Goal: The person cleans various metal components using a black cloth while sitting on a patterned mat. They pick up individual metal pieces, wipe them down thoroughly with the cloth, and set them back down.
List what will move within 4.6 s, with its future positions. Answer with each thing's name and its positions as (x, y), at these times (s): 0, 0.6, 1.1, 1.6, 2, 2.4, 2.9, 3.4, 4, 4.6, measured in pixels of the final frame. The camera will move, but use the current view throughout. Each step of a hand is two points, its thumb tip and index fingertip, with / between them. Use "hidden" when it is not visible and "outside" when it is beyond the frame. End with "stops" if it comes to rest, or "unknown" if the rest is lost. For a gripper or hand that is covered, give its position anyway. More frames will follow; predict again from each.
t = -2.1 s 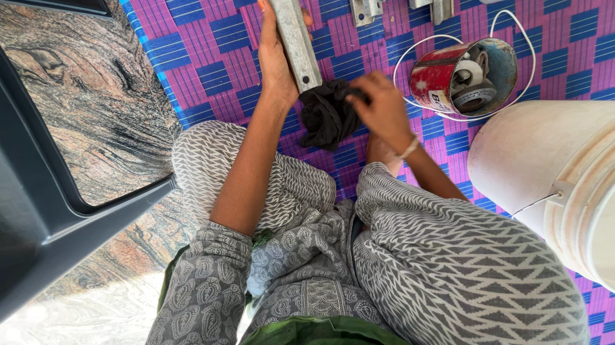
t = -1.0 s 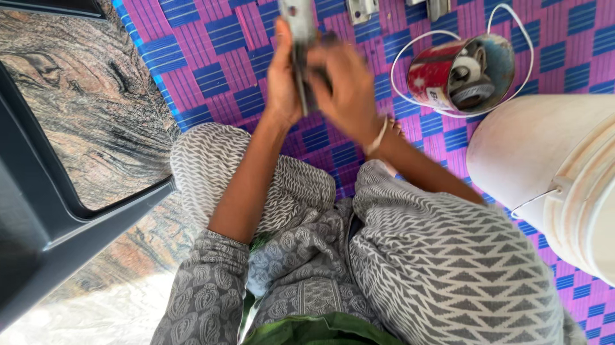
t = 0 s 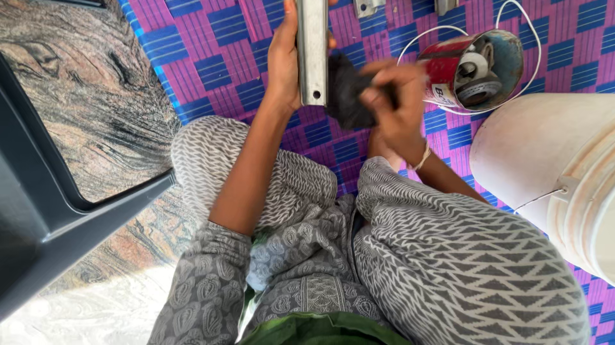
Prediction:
black cloth: (352, 94) (319, 93) (304, 57) (315, 47) (351, 58) (325, 58) (350, 78) (331, 69) (351, 52) (369, 66)
grey metal channel bracket: (312, 46) (325, 61) (310, 78) (315, 75) (339, 62) (313, 45) (335, 62) (320, 52) (322, 55) (322, 49)
left hand: (285, 9)/(326, 10) (319, 39)/(325, 13) (299, 35)/(320, 16) (261, 29)/(324, 20) (340, 36)/(331, 47) (296, 20)/(318, 14) (323, 39)/(344, 34) (300, 24)/(322, 13) (322, 33)/(330, 26) (306, 23)/(326, 31)
right hand: (356, 96)/(367, 84) (315, 75)/(320, 65) (312, 71)/(315, 60) (304, 48)/(312, 20) outside (324, 68)/(334, 26) outside (343, 53)/(324, 27) (348, 14)/(367, 2) (381, 22)/(393, 15)

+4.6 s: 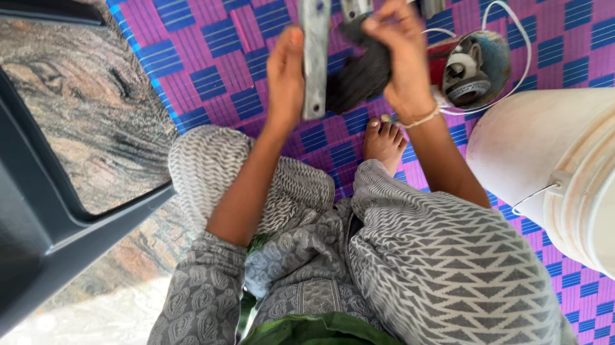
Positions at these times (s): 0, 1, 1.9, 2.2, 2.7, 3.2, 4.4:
black cloth: (361, 69) (297, 35) (315, 96) (330, 78) (321, 70) (331, 73) (332, 60)
grey metal channel bracket: (314, 56) (302, 54) (290, 44) (297, 50) (307, 61) (263, 43) (382, 80)
left hand: (297, 32)/(317, 39) (282, 28)/(292, 14) (254, 35)/(278, 5) (268, 23)/(307, 25) (287, 40)/(319, 36) (226, 15)/(258, 10) (318, 64)/(307, 72)
right hand: (370, 25)/(381, 18) (310, 69)/(307, 57) (348, 112)/(332, 107) (345, 80)/(352, 53) (303, 62)/(303, 1) (352, 47)/(340, 23) (379, 73)/(380, 73)

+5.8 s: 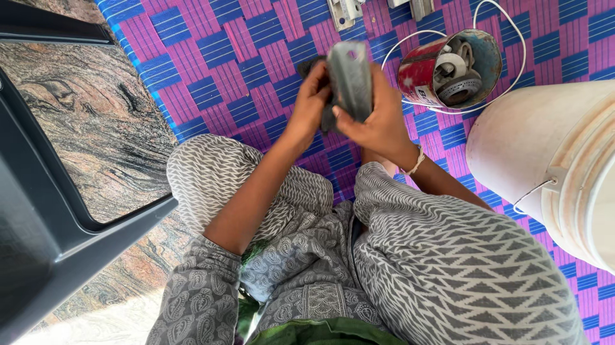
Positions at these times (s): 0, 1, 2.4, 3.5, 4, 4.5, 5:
black cloth: (319, 86) (302, 89) (291, 85) (341, 92) (315, 81) (296, 67) (299, 64)
grey metal channel bracket: (352, 80) (270, 149) (317, 78) (412, 18) hidden hidden hidden
grey metal channel bracket: hidden hidden hidden hidden outside (406, 1) (410, 6)
left hand: (334, 85)/(342, 62) (360, 115)/(368, 110) (327, 82)/(334, 82) (346, 104)/(349, 96) (337, 92)/(324, 61) (322, 78)/(304, 46) (308, 68)/(305, 53)
right hand: (337, 111)/(353, 71) (282, 171)/(267, 135) (326, 88)/(327, 47) (375, 116)/(382, 109) (373, 130)/(379, 124) unknown

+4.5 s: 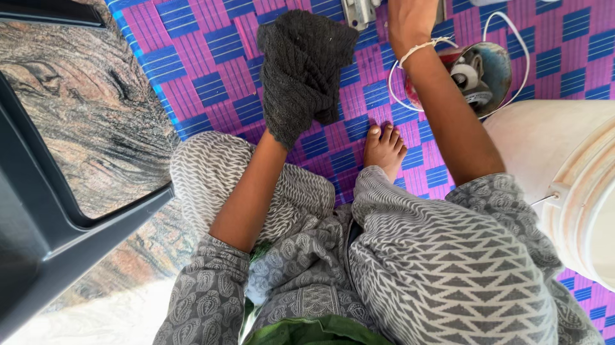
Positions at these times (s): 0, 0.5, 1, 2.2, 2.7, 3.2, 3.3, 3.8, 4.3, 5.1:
black cloth: (301, 72) (303, 69) (277, 72) (276, 93) (302, 82) (304, 67) (310, 97) (310, 49) (325, 52) (322, 45)
grey metal channel bracket: (410, 12) (415, 18) (293, 74) (308, 51) (248, 52) (292, 60) (292, 59) (307, 70) (317, 73) (310, 66)
left hand: (325, 83)/(309, 52) (311, 73)/(310, 58) (292, 55)/(290, 41) (254, 27)/(300, 24) (196, 27)/(251, 27) (268, 36)/(309, 40) (262, 34)/(303, 36) (285, 47)/(322, 52) (295, 47)/(329, 47) (281, 41)/(320, 40)

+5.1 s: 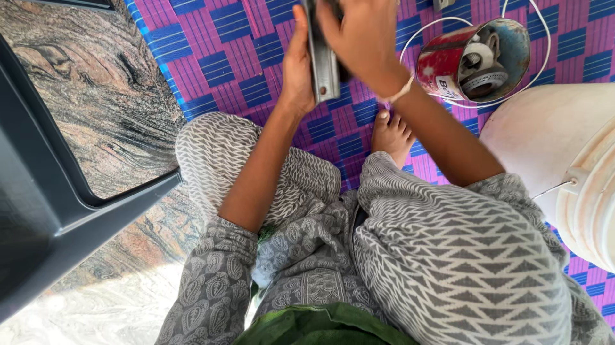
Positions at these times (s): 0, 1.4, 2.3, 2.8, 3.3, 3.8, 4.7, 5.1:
black cloth: (336, 24) (338, 88) (345, 29) (340, 45) (336, 61) (333, 93) (351, 44) (338, 54)
grey metal channel bracket: (323, 46) (323, 40) (330, 65) (331, 64) (327, 64) (333, 65) (332, 71) (333, 72)
left hand: (294, 18)/(334, 18) (302, 21)/(318, 32) (315, 38)/(328, 28) (321, 33)/(337, 25) (308, 34)/(333, 40) (313, 36)/(344, 46) (323, 36)/(341, 43) (315, 38)/(335, 39)
right hand: (314, 20)/(324, 6) (336, 103)/(339, 90) (338, 19)/(353, 0) unknown

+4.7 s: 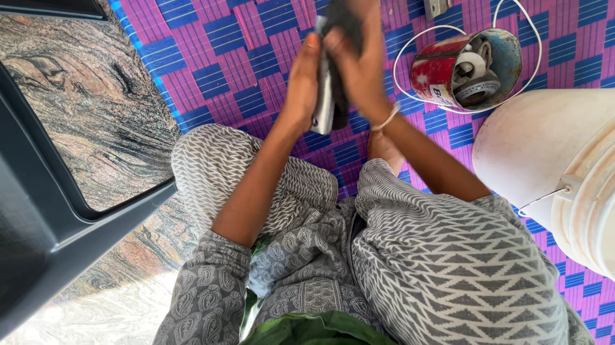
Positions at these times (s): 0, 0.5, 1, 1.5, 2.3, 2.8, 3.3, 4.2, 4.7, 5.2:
black cloth: (341, 48) (329, 58) (319, 96) (323, 17) (322, 89) (328, 21) (322, 64) (366, 89) (506, 1) (452, 22)
grey metal channel bracket: (324, 75) (325, 75) (308, 53) (317, 66) (307, 47) (318, 57) (306, 37) (351, 19) hidden hidden
left hand: (313, 40)/(332, 46) (306, 42)/(326, 42) (281, 34)/(313, 44) (298, 39)/(313, 33) (287, 21)/outside (301, 30)/outside (284, 17)/(312, 1) (305, 23)/outside (312, 13)/outside (308, 20)/(317, 10)
right hand: (340, 36)/(351, 10) (313, 55)/(322, 30) (320, 101)/(330, 86) (316, 13)/(319, 0) (319, 108)/(320, 81) (327, 26)/outside (323, 63)/(323, 41) (373, 57)/(393, 37) (378, 125)/(384, 119) (398, 17)/(405, 14)

